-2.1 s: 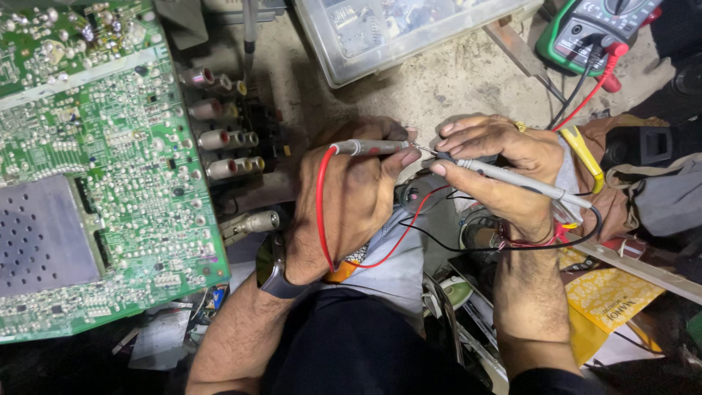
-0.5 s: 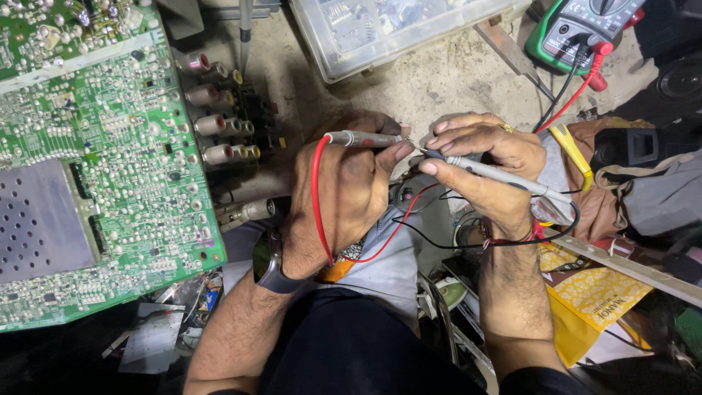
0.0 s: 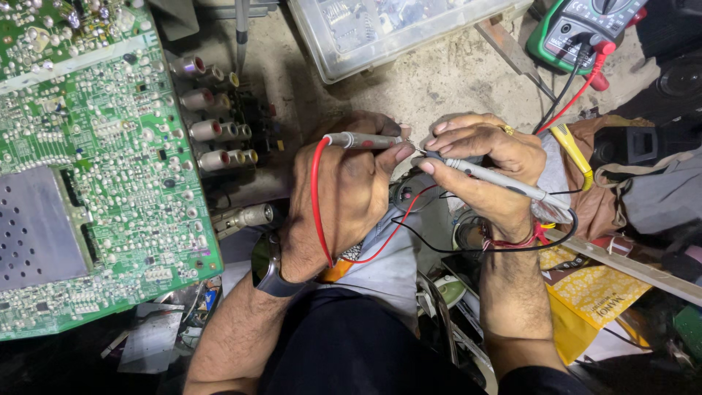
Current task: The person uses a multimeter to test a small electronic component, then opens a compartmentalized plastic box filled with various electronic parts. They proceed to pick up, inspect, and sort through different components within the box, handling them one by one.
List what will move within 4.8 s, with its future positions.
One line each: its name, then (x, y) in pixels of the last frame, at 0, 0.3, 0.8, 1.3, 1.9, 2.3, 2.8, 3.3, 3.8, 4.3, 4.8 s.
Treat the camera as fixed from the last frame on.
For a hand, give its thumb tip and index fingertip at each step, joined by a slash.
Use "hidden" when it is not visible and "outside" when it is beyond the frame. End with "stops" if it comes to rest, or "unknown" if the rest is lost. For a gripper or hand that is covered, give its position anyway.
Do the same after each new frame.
red-lead multimeter probe: (365, 140) (364, 141) (363, 144) (361, 142) (363, 142) (368, 144) (371, 150) stops

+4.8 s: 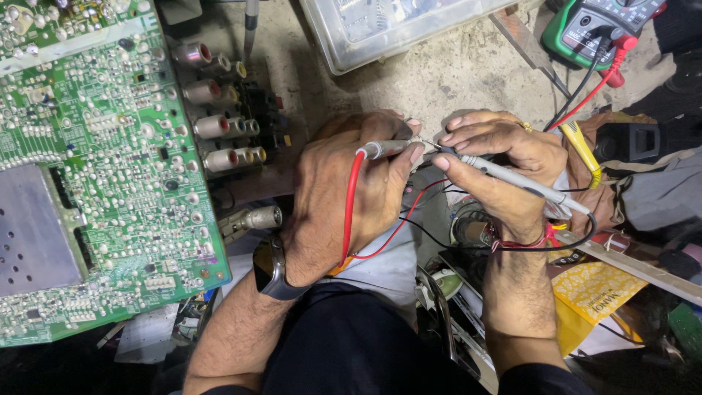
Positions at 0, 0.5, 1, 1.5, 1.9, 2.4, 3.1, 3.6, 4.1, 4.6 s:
red-lead multimeter probe: (387, 148) (382, 141) (376, 134) (371, 138) (363, 144) (364, 144) (377, 156) (344, 197) (351, 192) (356, 188)
black-lead multimeter probe: (511, 178) (513, 179) (512, 180) (510, 181) (519, 186) (517, 187) (541, 178) (472, 185) (520, 289) (449, 226)
tiny dark electronic component: (415, 129) (417, 129) (418, 128) (421, 127) (422, 130) (422, 132) (431, 133) (430, 113) hidden hidden
left hand: (417, 154)/(404, 134) (429, 151)/(415, 141) (423, 146)/(399, 144) (422, 144)/(393, 141) (426, 147)/(412, 144) (425, 148)/(414, 144) (428, 150)/(411, 136) (412, 176)/(396, 152) (421, 172)/(403, 151) (427, 171)/(408, 153)
right hand: (437, 161)/(463, 151) (438, 163)/(464, 152) (439, 164)/(463, 153) (440, 162)/(463, 149) (442, 164)/(467, 154) (442, 164)/(467, 155) (477, 152)/(492, 142) (437, 117)/(444, 118) (515, 221)/(520, 221) (444, 194)/(451, 191)

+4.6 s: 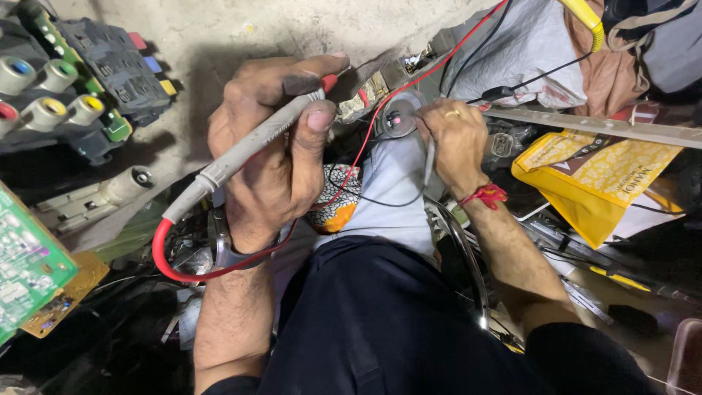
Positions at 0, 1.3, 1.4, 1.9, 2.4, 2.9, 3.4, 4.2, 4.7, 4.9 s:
clear plastic compartment box: outside outside outside outside outside outside (227, 2) (188, 105) stops
large green circuit board: (27, 263) (27, 263) (27, 263) (27, 263) (27, 263) (27, 263) outside outside outside outside
left hand: (332, 96)/(306, 80) (338, 99)/(327, 24) (314, 43)/outside (311, 6)/outside (340, 136)/(340, 102) (24, 376)/(4, 349) outside outside outside outside
right hand: (414, 121)/(420, 115) outside outside outside outside (440, 24)/(393, 96) (362, 58)/(330, 139) (76, 192)/outside outside outside

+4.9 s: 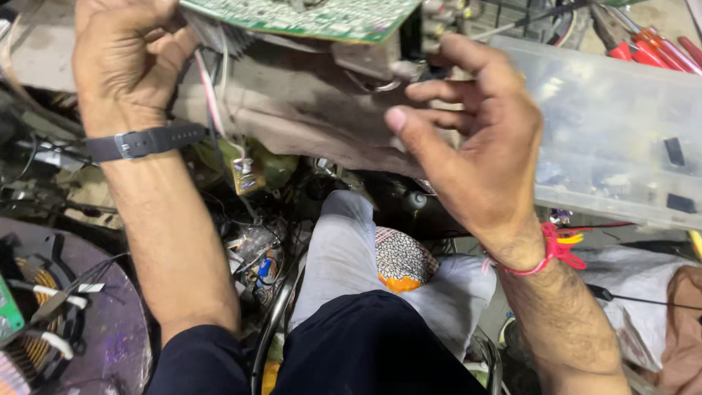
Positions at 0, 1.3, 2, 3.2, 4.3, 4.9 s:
clear plastic compartment box: (603, 132) (622, 154) (605, 151) (604, 177) (596, 222) (603, 158)
large green circuit board: (318, 13) (347, 8) stops
left hand: outside (529, 224)/(548, 178) (532, 214)/(530, 124) (478, 197)/(488, 191) (469, 225)/(468, 223) (470, 183)/(479, 179)
right hand: (398, 118)/(444, 40) (665, 256)/(697, 247) outside outside outside outside

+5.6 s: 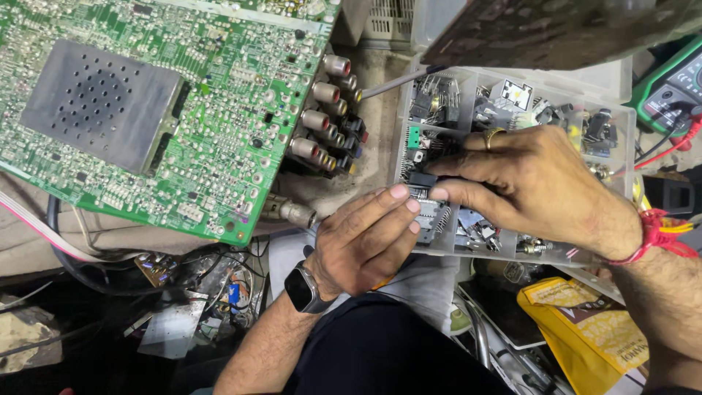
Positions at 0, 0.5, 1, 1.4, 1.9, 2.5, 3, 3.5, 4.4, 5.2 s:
black multi-pin IC chip: (423, 179) (480, 105) hidden hidden hidden hidden hidden hidden hidden hidden
small three-legged transistor: hidden hidden hidden hidden hidden hidden hidden (465, 133) (454, 149) (449, 154)
left hand: (411, 226)/(414, 229) (411, 222)/(416, 225) (407, 223)/(414, 225) (407, 222)/(414, 225) (409, 224)/(414, 224) (404, 223)/(410, 221) (423, 256)/(412, 219) (462, 190)/(448, 137) (450, 176)/(457, 134) (447, 176)/(458, 135)
right hand: (443, 198)/(439, 174) (501, 101)/(512, 94) (477, 166)/(447, 145) (471, 173)/(431, 154) (465, 174)/(426, 152) (456, 172)/(434, 163) (437, 156)/(438, 140) (476, 129)/(470, 140) (474, 145)/(463, 151) (460, 163)/(459, 153)

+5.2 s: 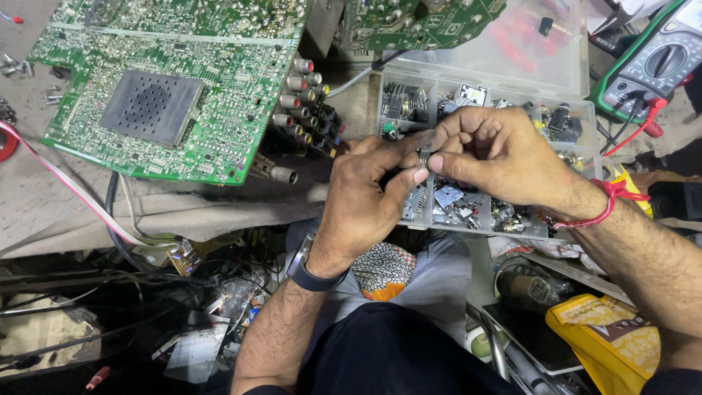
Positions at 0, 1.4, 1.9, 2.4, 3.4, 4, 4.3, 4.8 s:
small three-legged transistor: (424, 155) (424, 155) (424, 154) (423, 154) (423, 155) (412, 145) (374, 162) (393, 206)
left hand: (423, 171)/(428, 137) (424, 171)/(425, 141) (420, 170)/(423, 145) (419, 170)/(421, 151) (419, 170)/(421, 147) (419, 168)/(405, 130) (386, 179)/(365, 141) (410, 216)/(379, 188)

